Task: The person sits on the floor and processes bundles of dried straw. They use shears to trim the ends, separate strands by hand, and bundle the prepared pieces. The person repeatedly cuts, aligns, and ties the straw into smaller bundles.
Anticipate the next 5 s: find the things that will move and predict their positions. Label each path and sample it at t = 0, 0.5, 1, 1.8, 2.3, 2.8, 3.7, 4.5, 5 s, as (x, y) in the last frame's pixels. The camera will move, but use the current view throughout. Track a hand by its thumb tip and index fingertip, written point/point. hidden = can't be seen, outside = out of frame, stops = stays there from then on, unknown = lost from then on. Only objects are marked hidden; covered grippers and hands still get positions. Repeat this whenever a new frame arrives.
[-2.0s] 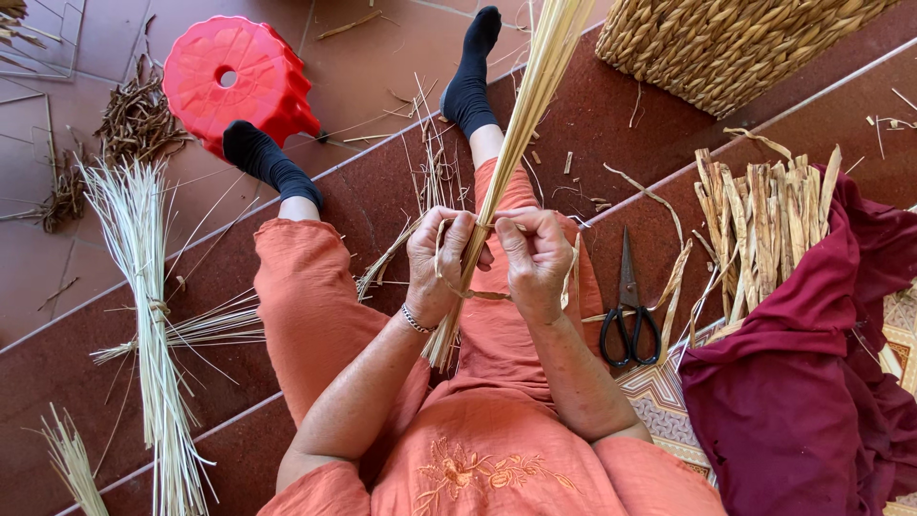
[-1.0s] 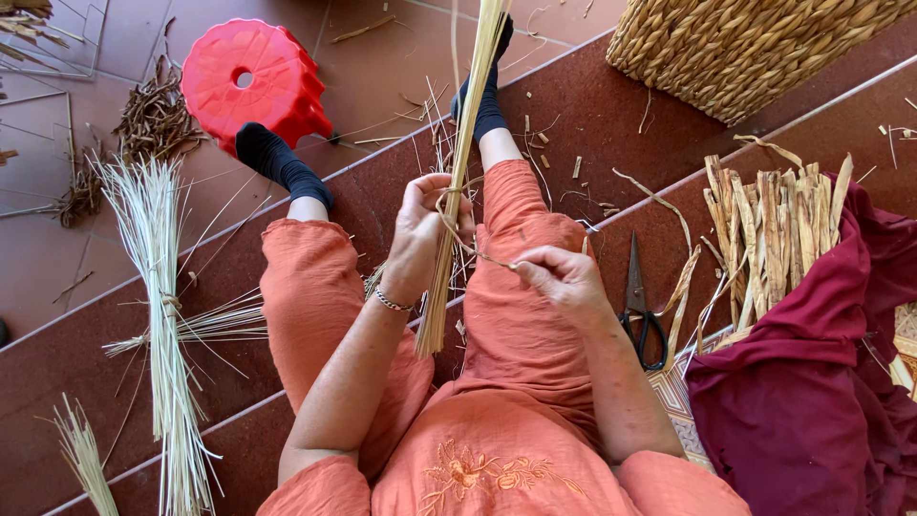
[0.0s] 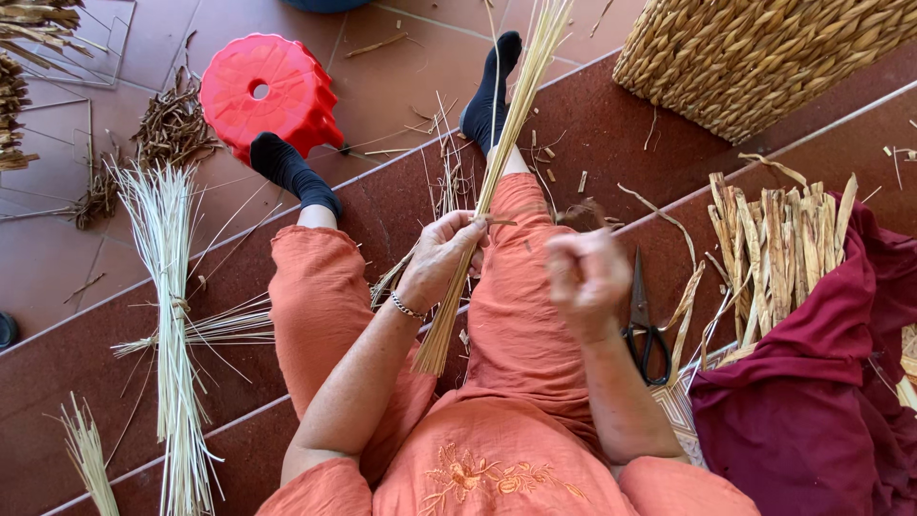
long tied straw bundle: (497, 172) (498, 193) (512, 192) (515, 194) (519, 188) (523, 205) (514, 196) (444, 176) (459, 174)
black-handled shears: (640, 321) (640, 321) (640, 321) (640, 321) (640, 321) (640, 321) (640, 321) (641, 327) (552, 321)
thin brown binding strip: (509, 222) (498, 203) (496, 228) (504, 230) (519, 209) (506, 231) (517, 220) (506, 209) (507, 211)
left hand: (479, 223)/(487, 225) (488, 226)/(484, 218) (491, 229)/(487, 223) (491, 226)/(484, 220) (502, 226)/(497, 217) (488, 240)/(485, 242) (479, 228)/(482, 216) (444, 205)/(448, 201) (459, 213)/(457, 204)
right hand: (556, 240)/(553, 244) (496, 233)/(501, 220) (502, 221)/(510, 212) (505, 227)/(500, 227) (518, 213)/(513, 213) (503, 236)/(515, 235) (499, 241)/(503, 240) (632, 351)/(654, 336) (593, 352)/(530, 320)

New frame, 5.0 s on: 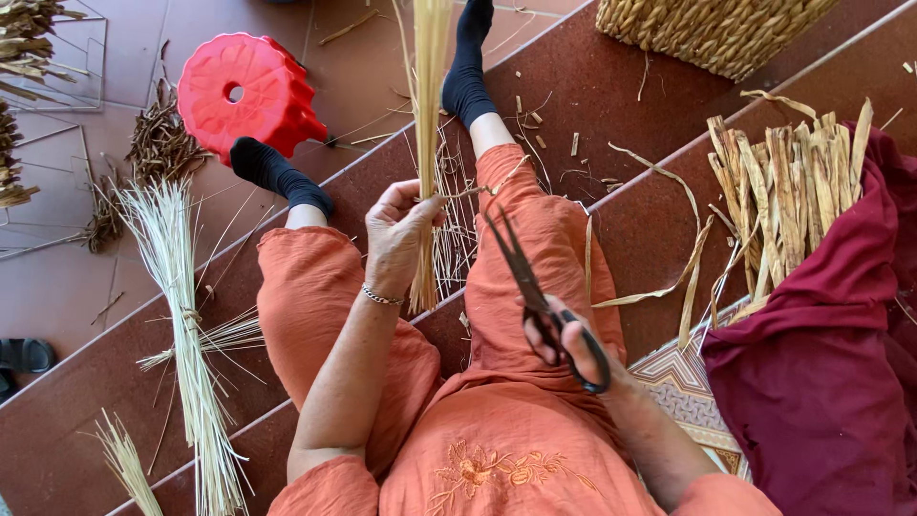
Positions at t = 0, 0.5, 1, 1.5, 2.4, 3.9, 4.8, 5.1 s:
long tied straw bundle: (427, 158) (457, 146) (450, 144) (374, 144) outside (167, 503) stops
black-handled shears: (536, 301) (503, 288) (556, 272) (658, 286) hidden (643, 288) stops
thin brown binding strip: (494, 186) (510, 184) (494, 103) stops
short straw bunch: hidden hidden hidden hidden hidden (418, 225) (386, 204) (406, 185)
left hand: (436, 197)/(433, 188) (456, 210)/(453, 199) (448, 198)/(462, 193) (347, 186)/(375, 160) outside (391, 229)/(395, 218) (372, 223)/(383, 222) (396, 238)/(405, 240)
right hand: (583, 328)/(523, 299) (528, 303)/(492, 283) (568, 279)/(549, 269) (637, 282)/(659, 275) (581, 219)/(587, 212) (405, 195)/(396, 173) (431, 239)/(418, 241) (441, 225)/(429, 237)

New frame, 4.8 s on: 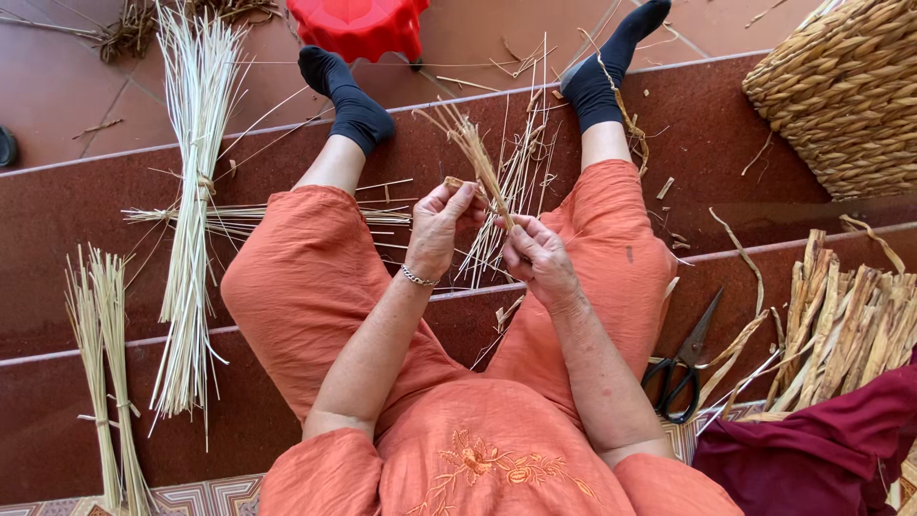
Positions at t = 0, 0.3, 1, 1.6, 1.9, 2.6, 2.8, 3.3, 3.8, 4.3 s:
short straw bunch: (484, 169) (515, 160) (493, 168) (510, 163) (508, 164) (498, 168) (488, 182) (455, 210) (402, 195) (420, 191)
left hand: (468, 184)/(477, 188) (484, 210)/(490, 216) (484, 210)/(505, 204) (495, 215)/(491, 215) (501, 220)/(505, 204) (500, 229)/(491, 232) (506, 256)/(493, 242) (481, 217)/(485, 214) (373, 165)/(388, 175) (407, 172)/(422, 176)
right hand: (516, 226)/(500, 222) (535, 218)/(517, 224) (524, 223)/(516, 229) (527, 227)/(511, 241) (532, 224)/(515, 240) (523, 226)/(514, 233) (520, 230)/(517, 232) (487, 236)/(493, 215) (475, 228)/(476, 227) (545, 197)/(555, 175)

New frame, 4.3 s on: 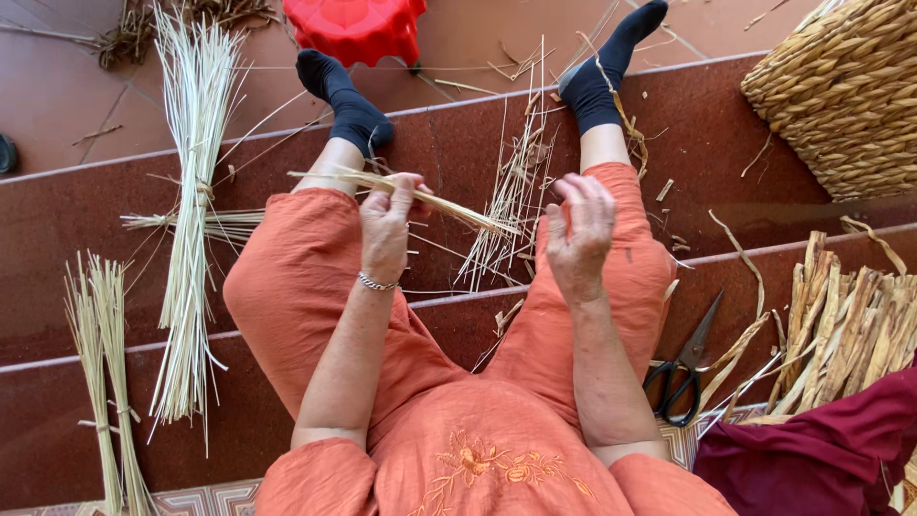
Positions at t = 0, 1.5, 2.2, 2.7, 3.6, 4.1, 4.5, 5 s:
short straw bunch: (418, 196) (496, 172) (545, 159) (575, 158) (535, 168) (518, 170) (546, 166) (530, 170)
left hand: (405, 177)/(421, 181) (459, 176)/(457, 156) (402, 160)/(410, 166) (387, 162)/(396, 163) (463, 166)/(464, 168) (485, 184)/(487, 182) (401, 150)/(408, 162) (433, 144)/(451, 155)
right hand: (544, 201)/(553, 179) (518, 233)/(515, 233) (548, 215)/(546, 217) (563, 211)/(556, 207) (532, 225)/(531, 228) (523, 227)/(523, 230) (543, 215)/(543, 217) (530, 225)/(536, 226)

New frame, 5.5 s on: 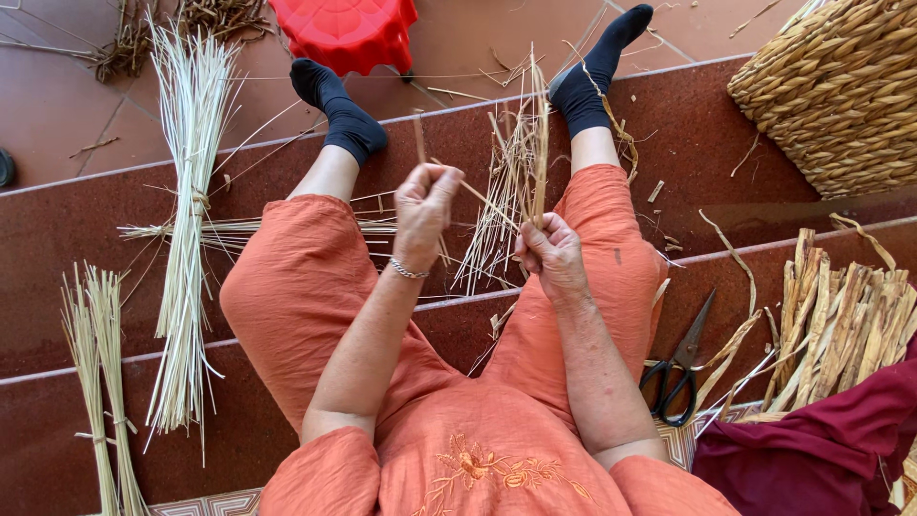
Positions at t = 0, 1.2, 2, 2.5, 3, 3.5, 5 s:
short straw bunch: (536, 172) (555, 182) (570, 176) (610, 167) (555, 164) (527, 174) (560, 168)
left hand: (454, 173)/(456, 182) (480, 197)/(474, 190) (479, 181)/(482, 174) (426, 167)/(443, 183) (434, 157)/(452, 167) (474, 156)/(482, 158) (411, 145)/(420, 158)
right hand: (530, 225)/(531, 228) (524, 229)/(523, 234) (537, 224)/(531, 227) (564, 211)/(552, 213) (546, 211)/(535, 212) (525, 224)/(517, 231) (554, 212)/(542, 216)

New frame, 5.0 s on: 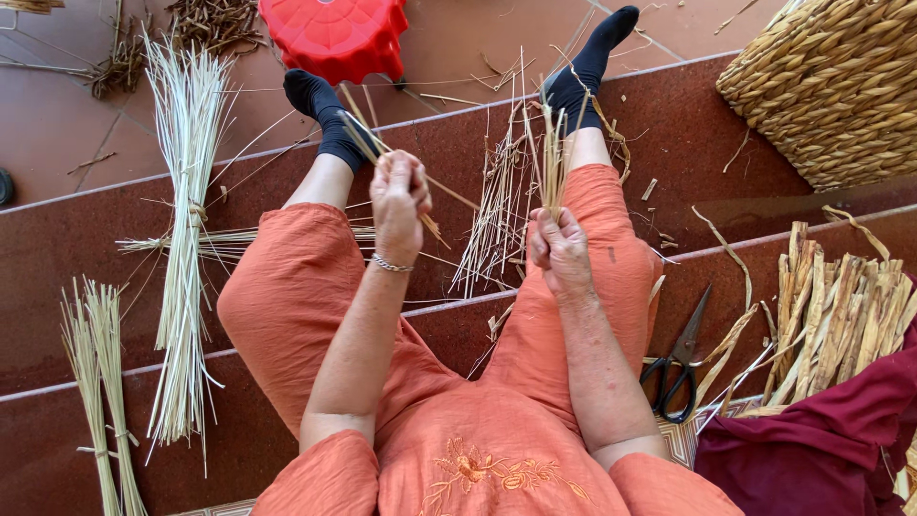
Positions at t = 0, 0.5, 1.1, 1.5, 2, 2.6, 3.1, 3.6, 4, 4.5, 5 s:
short straw bunch: (552, 169) (518, 176) (535, 174) (524, 176) (515, 178) (525, 174) (503, 190) (538, 173) (526, 171) (535, 162) (574, 148)
left hand: (403, 151)/(412, 164) (486, 185)/(487, 179) (383, 151)/(396, 160) (433, 167)/(446, 178) (459, 170)/(460, 182) (417, 160)/(427, 168) (471, 163)/(470, 157) (400, 151)/(399, 157) (452, 188)/(454, 194) (443, 186)/(451, 195) (364, 166)/(373, 171)
right hand: (547, 213)/(536, 218) (523, 226)/(512, 234) (533, 218)/(521, 222) (525, 222)/(524, 226) (517, 221)/(517, 228) (530, 220)/(526, 222) (520, 227)/(512, 232) (546, 207)/(532, 212) (512, 215)/(506, 207) (516, 197)/(508, 212) (557, 185)/(569, 174)

